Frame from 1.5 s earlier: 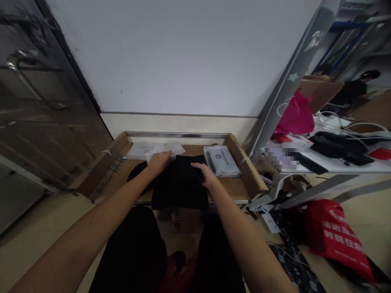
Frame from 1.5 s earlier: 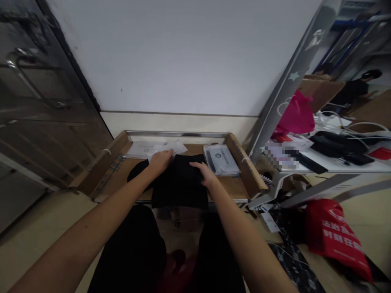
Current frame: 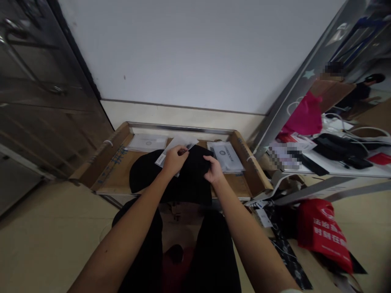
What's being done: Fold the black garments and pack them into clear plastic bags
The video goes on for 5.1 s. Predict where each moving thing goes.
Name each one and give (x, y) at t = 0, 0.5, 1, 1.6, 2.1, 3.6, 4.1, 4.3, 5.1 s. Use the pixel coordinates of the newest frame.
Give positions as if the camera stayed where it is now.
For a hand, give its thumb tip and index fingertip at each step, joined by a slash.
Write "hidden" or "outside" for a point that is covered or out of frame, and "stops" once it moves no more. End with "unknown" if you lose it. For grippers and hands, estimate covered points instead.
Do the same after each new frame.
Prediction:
black garment: (198, 162) (200, 163) (202, 161) (204, 159) (198, 156) hidden (192, 163) (190, 163) (187, 164)
clear plastic bag: (178, 149) (187, 152) (189, 154) (199, 151) (191, 152) (185, 160) (192, 160) (190, 159) (187, 160)
left hand: (188, 152)/(188, 151) (193, 155)/(195, 156) (205, 161)/(207, 162) (196, 165)/(198, 161) (192, 161)/(195, 162) (199, 167)/(201, 161) (180, 154)/(181, 154) (176, 152)/(176, 151) (176, 149)/(177, 149)

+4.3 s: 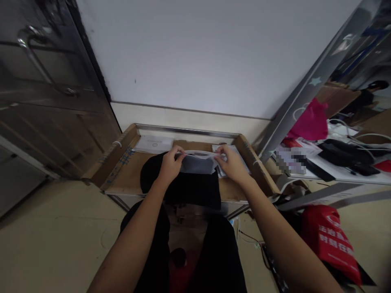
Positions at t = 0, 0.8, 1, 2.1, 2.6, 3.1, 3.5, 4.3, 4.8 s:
black garment: (198, 165) (195, 166) (194, 166) (191, 168) (190, 168) (189, 168) (188, 168) (189, 168) (212, 153)
clear plastic bag: (198, 162) (195, 163) (194, 164) (191, 164) (186, 166) (187, 166) (188, 165) (189, 165) (212, 151)
left hand: (184, 154)/(184, 154) (184, 151)/(184, 152) (186, 151)/(186, 151) (180, 157)/(183, 157) (187, 164)/(189, 155) (186, 164)/(189, 156) (180, 161)/(175, 153) (171, 159)/(165, 155) (169, 157)/(165, 155)
right hand: (215, 157)/(214, 154) (196, 153)/(194, 153) (189, 150)/(185, 151) (202, 167)/(197, 166) (190, 161)/(187, 154) (190, 163)/(190, 154) (191, 163)/(197, 154) (199, 162)/(193, 155) (224, 163)/(224, 152)

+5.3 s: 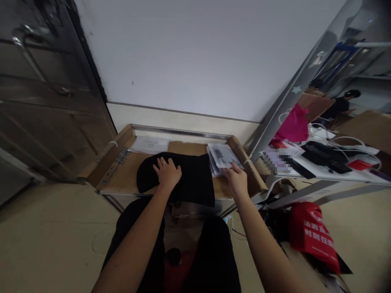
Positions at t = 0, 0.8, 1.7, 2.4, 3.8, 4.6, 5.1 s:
black garment: (181, 177) (176, 174) (187, 174) (183, 174) (185, 152) (183, 162) (183, 163)
left hand: (177, 166)/(170, 160) (149, 167)/(143, 167) (181, 158)/(180, 156) (171, 156)/(171, 155) (168, 141)/(167, 139) unknown
right hand: (225, 168)/(228, 160) (195, 177)/(192, 171) (197, 162)/(194, 154) (196, 162)/(193, 154) (209, 143)/(206, 141) (197, 172)/(196, 168) (185, 165)/(190, 156)

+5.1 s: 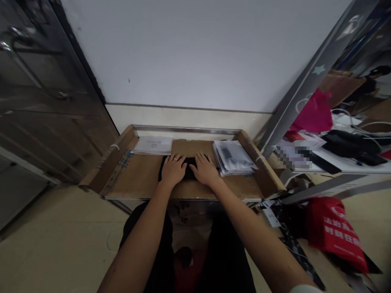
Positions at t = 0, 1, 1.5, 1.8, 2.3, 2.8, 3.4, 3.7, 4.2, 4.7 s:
black garment: (188, 168) (183, 168) (181, 168) (182, 168) (198, 167) (196, 170) (193, 169) (195, 172) stops
clear plastic bag: (153, 146) (153, 146) (153, 146) (153, 146) (153, 146) (153, 146) (153, 146) (154, 146) (159, 145) (180, 150)
left hand: (185, 163)/(186, 157) (172, 165)/(171, 156) (167, 175)/(170, 158) (161, 170)/(164, 154) (192, 165)/(196, 154) (191, 163)/(189, 161) (192, 162)/(187, 154) (156, 156)/(159, 152) (155, 151)/(155, 152) (179, 159)/(181, 160)
right hand: (191, 165)/(195, 155) (192, 167)/(203, 154) (188, 176)/(198, 155) (198, 160)/(198, 151) (211, 153)/(202, 150) (209, 154)/(201, 151) (198, 164)/(198, 157) (201, 163)/(201, 159) (200, 166)/(201, 161) (199, 169)/(198, 158)

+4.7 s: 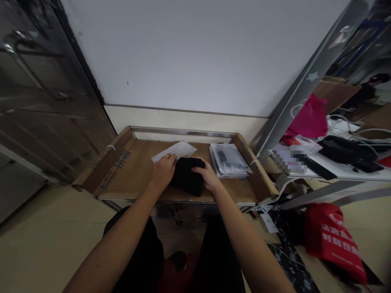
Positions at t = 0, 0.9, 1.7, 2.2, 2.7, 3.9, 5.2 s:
black garment: (188, 175) (197, 169) (193, 169) (190, 166) (189, 160) stops
clear plastic bag: (175, 151) (181, 153) (179, 154) (183, 152) (184, 157) (182, 160) (180, 159)
left hand: (174, 161)/(176, 161) (183, 158)/(187, 156) (185, 159)/(188, 158) (188, 160)/(191, 159) (193, 163)/(196, 164) (185, 165)/(184, 161) (174, 168)/(172, 165)
right hand: (194, 171)/(193, 160) (204, 160)/(200, 159) (193, 163)/(192, 159) (189, 155)/(189, 152) (190, 151)/(186, 153) (196, 165)/(194, 163) (178, 174)/(176, 172)

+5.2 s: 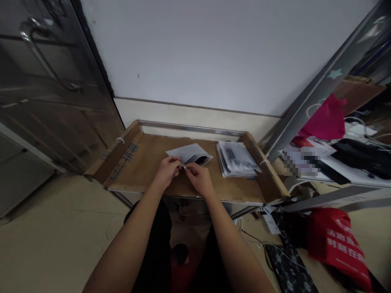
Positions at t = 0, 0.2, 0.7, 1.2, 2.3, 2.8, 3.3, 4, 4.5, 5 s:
black garment: (195, 159) (194, 158) (192, 158) (186, 162) (178, 163) (191, 167) (186, 167) (184, 173) (188, 170) (235, 153)
clear plastic bag: (189, 155) (187, 155) (187, 155) (186, 157) (178, 161) (190, 165) (186, 166) (184, 172) (188, 169) (235, 151)
left hand: (182, 164)/(181, 161) (182, 165)/(181, 161) (182, 166)/(177, 161) (170, 163)/(165, 160) (169, 159)/(171, 161) (189, 162)/(193, 156) (180, 159)/(182, 151) (169, 153)/(165, 148) (158, 148)/(156, 143) (163, 148)/(164, 148)
right hand: (186, 170)/(184, 168) (187, 170)/(183, 167) (187, 170)/(184, 169) (203, 168)/(202, 166) (184, 160)/(185, 151) (195, 162)/(194, 154) (194, 162)/(195, 154) (198, 166)/(198, 157) (204, 164)/(205, 155) (251, 150)/(249, 146)

